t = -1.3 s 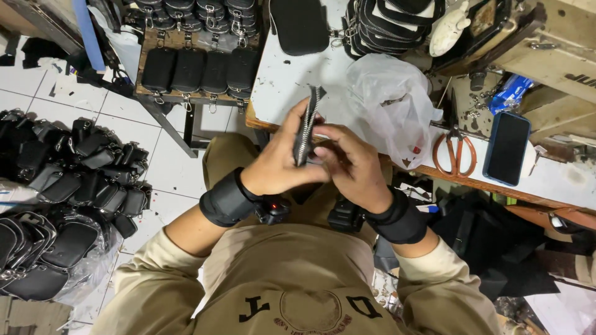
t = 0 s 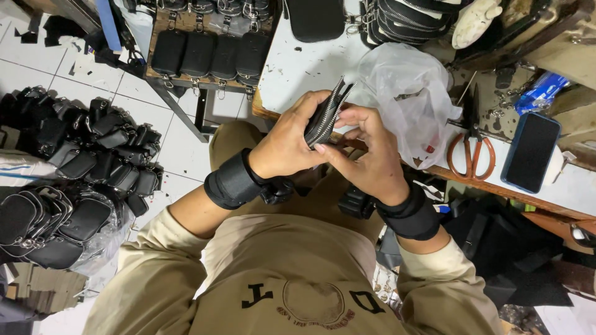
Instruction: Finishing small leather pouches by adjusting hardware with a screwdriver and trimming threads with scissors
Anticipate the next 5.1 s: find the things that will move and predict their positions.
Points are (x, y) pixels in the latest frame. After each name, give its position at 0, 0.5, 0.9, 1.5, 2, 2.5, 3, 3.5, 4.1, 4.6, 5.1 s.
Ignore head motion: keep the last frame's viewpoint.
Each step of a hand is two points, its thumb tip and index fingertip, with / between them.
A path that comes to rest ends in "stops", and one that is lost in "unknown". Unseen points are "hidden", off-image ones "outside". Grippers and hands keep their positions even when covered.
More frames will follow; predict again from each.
black leather zipper pouch: (325, 115) (327, 112) (327, 111) (332, 131) (329, 136) (309, 98) (311, 102) (312, 103) (321, 107) (326, 125) (325, 126)
left hand: (331, 150)/(334, 97) (330, 144)/(333, 93) (324, 142)/(334, 92) (341, 149)/(345, 115) (341, 152)/(342, 122) (330, 115)/(314, 85) (332, 122)/(312, 81) (333, 123)/(315, 83) (341, 133)/(323, 90) (338, 97)/(334, 101) (332, 93)/(329, 95)
right hand: (319, 145)/(344, 113) (321, 141)/(347, 115) (321, 146)/(344, 112) (365, 123)/(378, 103) (407, 112)/(416, 99) (389, 105)/(385, 103) (376, 116)/(382, 120) (361, 111)/(368, 119) (357, 118)/(356, 113) (340, 108)/(340, 105) (346, 111)/(347, 110)

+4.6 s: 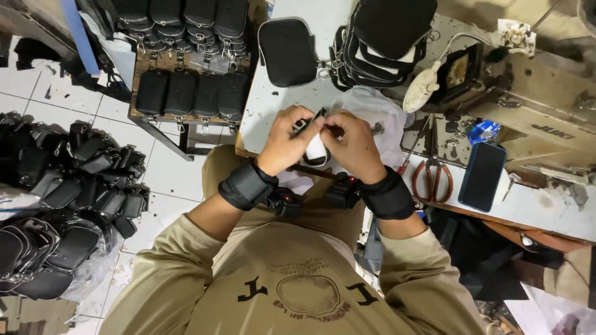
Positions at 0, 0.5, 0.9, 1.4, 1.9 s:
black leather zipper pouch: (312, 144) (312, 145) (307, 145) (304, 155) (304, 156)
small metal zipper slider: hidden hidden hidden (345, 127) (329, 124)
left hand: (322, 120)/(319, 123) (317, 116)/(314, 118) (320, 124)/(316, 123) (320, 136)/(318, 118) (326, 132)/(328, 124)
right hand: (324, 129)/(324, 127) (329, 132)/(330, 131) (331, 131)/(332, 131) (340, 130)/(340, 119) (333, 120)/(333, 113)

